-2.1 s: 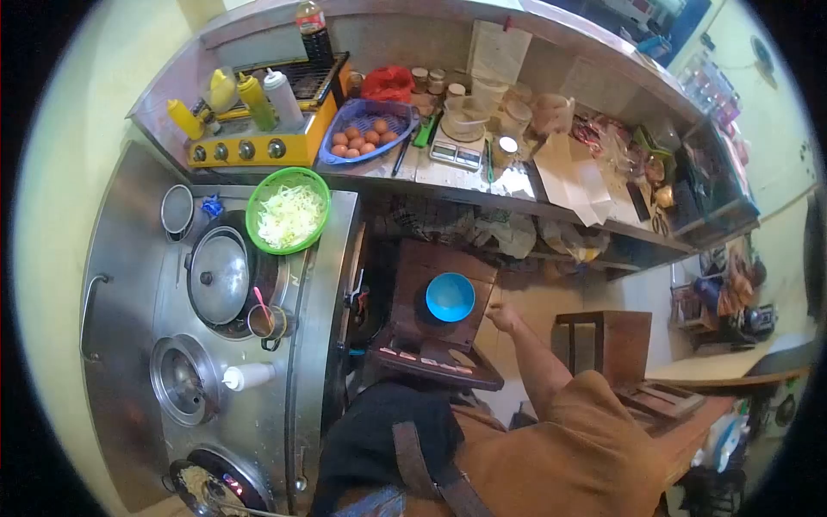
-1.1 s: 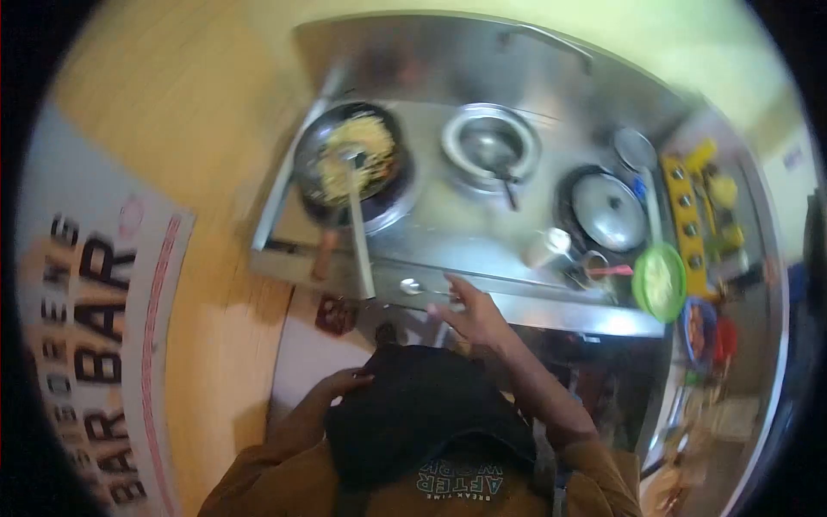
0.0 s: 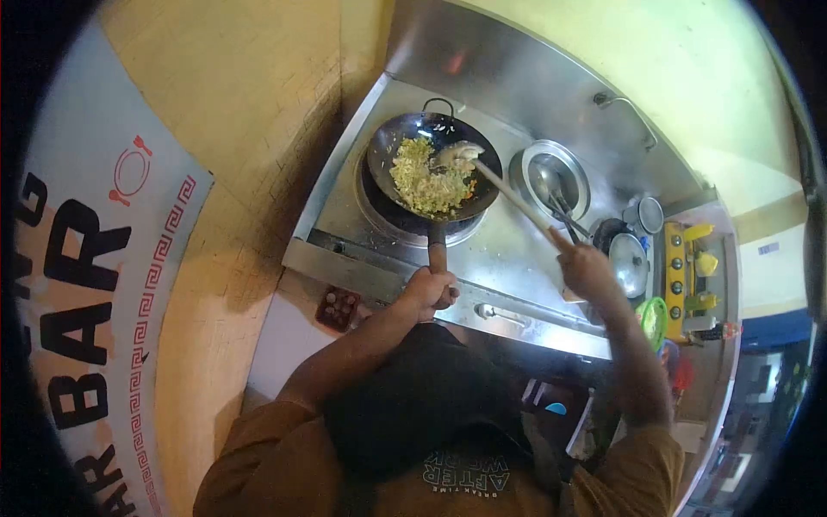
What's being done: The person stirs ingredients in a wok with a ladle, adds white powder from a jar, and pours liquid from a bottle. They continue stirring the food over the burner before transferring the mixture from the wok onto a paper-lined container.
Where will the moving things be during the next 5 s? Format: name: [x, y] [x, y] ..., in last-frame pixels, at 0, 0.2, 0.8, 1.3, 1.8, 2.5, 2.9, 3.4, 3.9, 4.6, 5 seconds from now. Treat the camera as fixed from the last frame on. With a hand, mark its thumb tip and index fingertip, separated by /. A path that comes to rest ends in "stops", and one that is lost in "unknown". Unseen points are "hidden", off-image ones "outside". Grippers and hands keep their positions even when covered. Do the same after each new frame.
long metal ladle: [514, 198] [542, 203] [479, 223] [471, 247] stops
clear jar of white powder: [665, 452] [665, 452] [665, 452] [665, 452] [666, 453] [667, 459] [645, 469] [630, 459] [623, 441] [445, 465] [317, 466]
round translucent jar lid: hidden hidden hidden hidden [664, 452] [651, 455] [639, 465] [627, 466] [625, 458] stops
left hand: [454, 277]/[452, 280] [451, 279]/[449, 281] [438, 278]/[443, 280] [511, 384]/[503, 378] [596, 441]/[603, 431] [629, 440]/[620, 433] [628, 454]/[620, 452] [631, 436]/[624, 452] [627, 413]/[624, 428] [409, 418]/[458, 413] [284, 431]/[316, 415]
right hand: [562, 258]/[556, 228] [604, 253]/[588, 221] [490, 293]/[492, 267] [611, 412]/[620, 403] [657, 446]/[661, 452] [654, 457]/[659, 454] [634, 478]/[647, 465] [634, 465]/[637, 473] [638, 439]/[642, 443] [577, 380]/[580, 378] [446, 212]/[449, 210]

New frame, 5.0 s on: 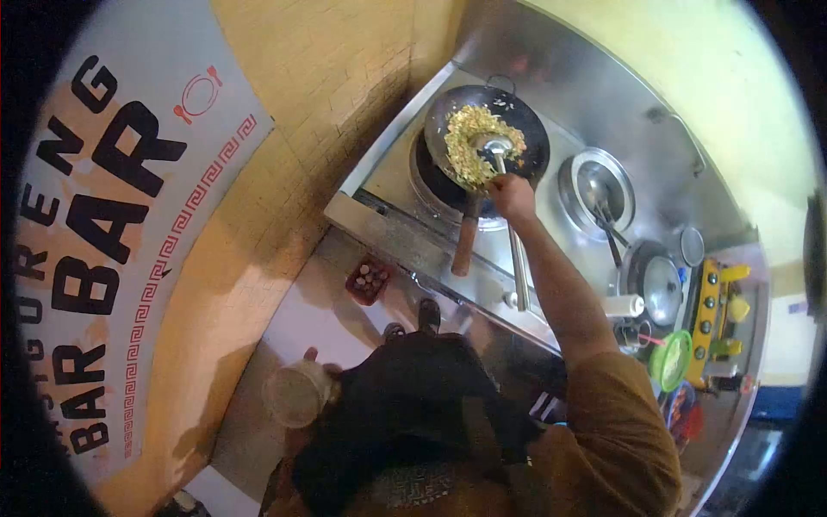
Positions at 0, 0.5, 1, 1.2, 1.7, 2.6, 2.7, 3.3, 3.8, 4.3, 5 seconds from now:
clear jar of white powder: [297, 394] [291, 334] [308, 330] [342, 326] [549, 392] [630, 441] [607, 429] [684, 445] [651, 404] [533, 251] [511, 209]
teal plastic spoon: [631, 480] [631, 480] [631, 480] [631, 480] [631, 480] [631, 480] [635, 480] [650, 458] [671, 417] [544, 277] [511, 235]
left hand: [278, 360]/[315, 350] [287, 365]/[315, 344] [291, 349]/[321, 331] [302, 326]/[337, 315] [474, 308]/[498, 328] [599, 382]/[599, 399] [568, 371]/[574, 387] [615, 391]/[620, 390] [555, 323]/[579, 325] [458, 223]/[490, 229] unknown
right hand: [490, 187]/[493, 186] [451, 134]/[455, 136] [455, 124]/[456, 125] [501, 150]/[498, 151] outside [633, 477]/[631, 479] [632, 479]/[631, 480] [623, 489]/[626, 489] [668, 435]/[676, 425] [584, 317]/[578, 298] [551, 276]/[543, 256]

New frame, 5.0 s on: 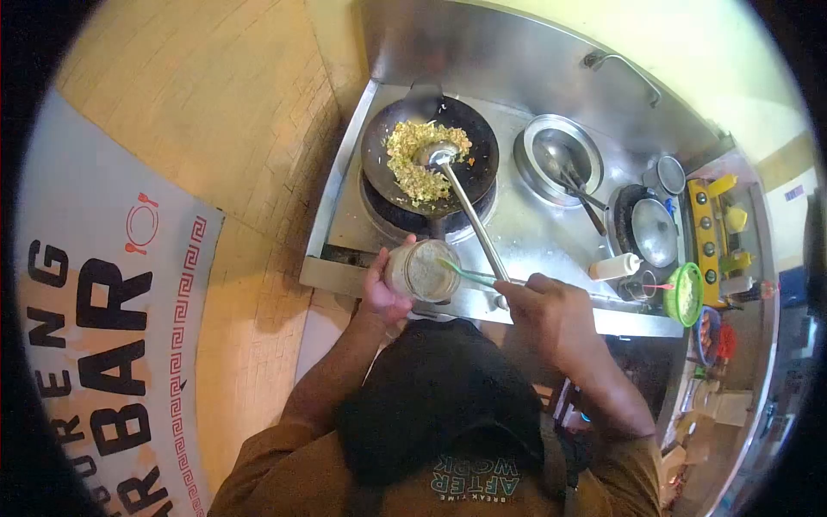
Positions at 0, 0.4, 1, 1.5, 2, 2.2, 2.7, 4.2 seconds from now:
clear jar of white powder: [441, 277] [431, 268] [419, 262] [417, 258] [410, 244] [373, 236] [365, 243] [383, 234]
teal plastic spoon: [470, 274] [458, 282] [458, 269] [454, 273] [452, 251] [449, 200] [391, 227] [416, 246]
right hand: [521, 306]/[508, 289] [490, 294]/[481, 286] [489, 290]/[483, 281] [481, 292]/[474, 283] [480, 270]/[473, 264] [473, 220]/[468, 214] [441, 247]/[429, 231] [447, 263]/[439, 256]

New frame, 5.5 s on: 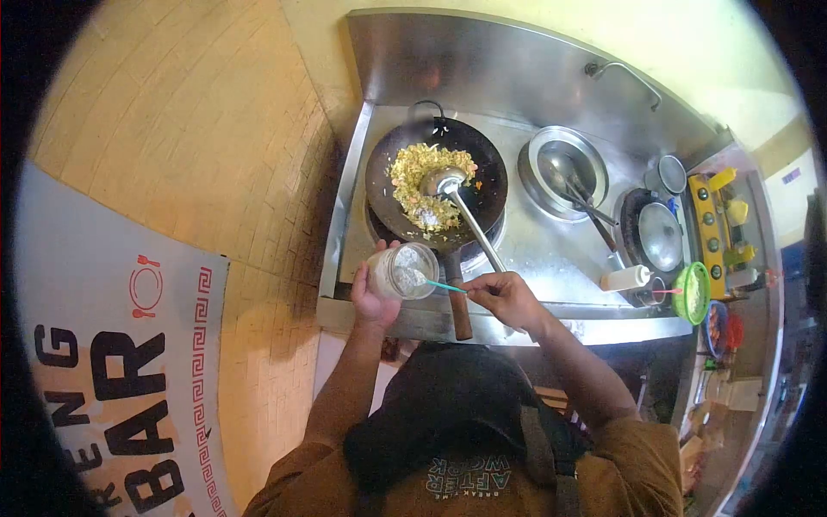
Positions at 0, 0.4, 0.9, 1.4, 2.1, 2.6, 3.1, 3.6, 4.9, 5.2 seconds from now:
clear jar of white powder: [403, 271] [371, 269] [337, 333] [589, 331] [684, 390] [690, 409] [703, 418] [700, 435] hidden hidden
round translucent jar lid: hidden hidden hidden hidden [690, 430] [700, 412] [706, 427] [703, 435] hidden hidden
teal plastic spoon: [439, 284] [444, 216] [438, 175] [692, 398] [699, 413] [699, 413] [699, 413] [699, 413] hidden hidden
dark sauce bottle with red label: [757, 280] [757, 280] [757, 280] [757, 280] [757, 280] [757, 280] [757, 280] [757, 280] [742, 336] [690, 362]
red bottle cap: hidden hidden hidden hidden [787, 304] [787, 304] [787, 304] [787, 304] [774, 334] [745, 357]
left hand: [361, 263]/[386, 242] [332, 270]/[355, 250] [309, 341]/[325, 314] [594, 318]/[602, 301] [691, 370]/[691, 383] [689, 391]/[685, 402] [708, 408]/[705, 405] [726, 389]/[737, 364] [747, 354]/[752, 331] [705, 383]/[710, 349]
right hand: [472, 298]/[463, 291] [467, 227]/[460, 222] [455, 205]/[448, 193] [678, 402]/[683, 398] [686, 432]/[687, 431] [701, 414]/[708, 404] [710, 422]/[711, 418] [703, 433]/[708, 433] [694, 431]/[701, 434] [733, 387]/[738, 377]

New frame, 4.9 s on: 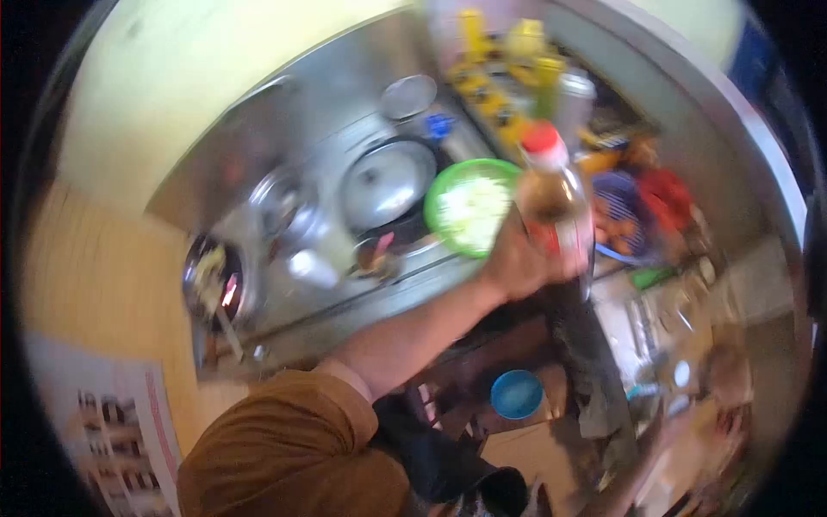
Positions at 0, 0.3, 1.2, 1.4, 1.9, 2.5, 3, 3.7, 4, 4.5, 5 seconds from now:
dark sauce bottle with red label: [556, 220] [277, 356] [153, 370] [155, 366] [172, 336] [175, 329] [177, 329] [155, 311] [146, 316] [278, 360] [523, 316]
red bottle cap: [540, 140] [189, 338] [84, 354] [79, 341] [119, 331] [126, 331] [121, 330] [105, 331] [97, 324] [111, 327] [369, 337]
left hand: [578, 257]/[562, 190] [292, 386]/[270, 329] [148, 386]/[151, 356] [149, 371]/[154, 349] [170, 326]/[175, 323] [174, 320]/[178, 317] [175, 318]/[180, 317] [158, 312]/[150, 300] [148, 329]/[141, 305] [271, 401]/[290, 354] [525, 351]/[541, 290]
right hand: [671, 400]/[695, 398] [568, 367]/[593, 329] [121, 353]/[120, 345] [106, 331]/[101, 328] [168, 334]/[166, 320] [179, 338]/[180, 325] [174, 338]/[179, 325] [168, 342]/[165, 327] [121, 336]/[110, 325] [233, 403]/[232, 385] [542, 323]/[572, 321]

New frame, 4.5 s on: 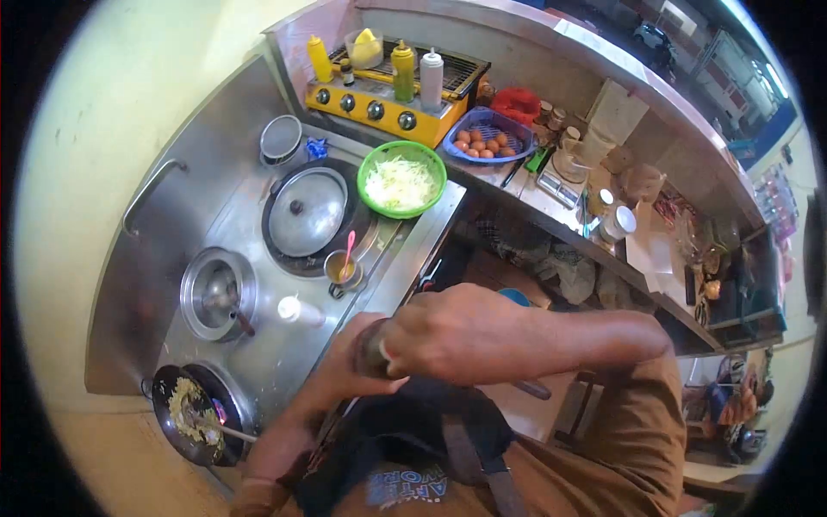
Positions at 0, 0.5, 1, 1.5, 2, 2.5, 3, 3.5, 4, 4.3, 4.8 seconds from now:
long metal ladle: [229, 432] [229, 432] [229, 432] [229, 432] [229, 432] [229, 432] [216, 430] [218, 438] [212, 447] [203, 439] [177, 447]
dark sauce bottle with red label: [375, 352] [502, 194] [514, 82] [457, 37] [451, 54] stops
red bottle cap: [245, 382] [553, 95] [525, 45] [460, 3] [437, 13] stops
left hand: [406, 385]/[392, 322] [520, 211]/[505, 168] [529, 97]/[504, 69] [451, 309]/[457, 301] [349, 231]/[442, 132] outside outside/[323, 515] [254, 461]/[262, 465] [250, 473]/[255, 479] [248, 479]/[253, 484] [241, 480]/[245, 485]
right hand: [415, 371]/[401, 352] [528, 164]/[539, 157] [492, 111]/[510, 86] [444, 47]/[451, 32] [456, 95]/[467, 83] [284, 464]/[248, 427] [265, 451]/[238, 436] [244, 441]/[226, 429] [251, 454]/[228, 444] [236, 451]/[214, 439] [181, 451]/[173, 446]

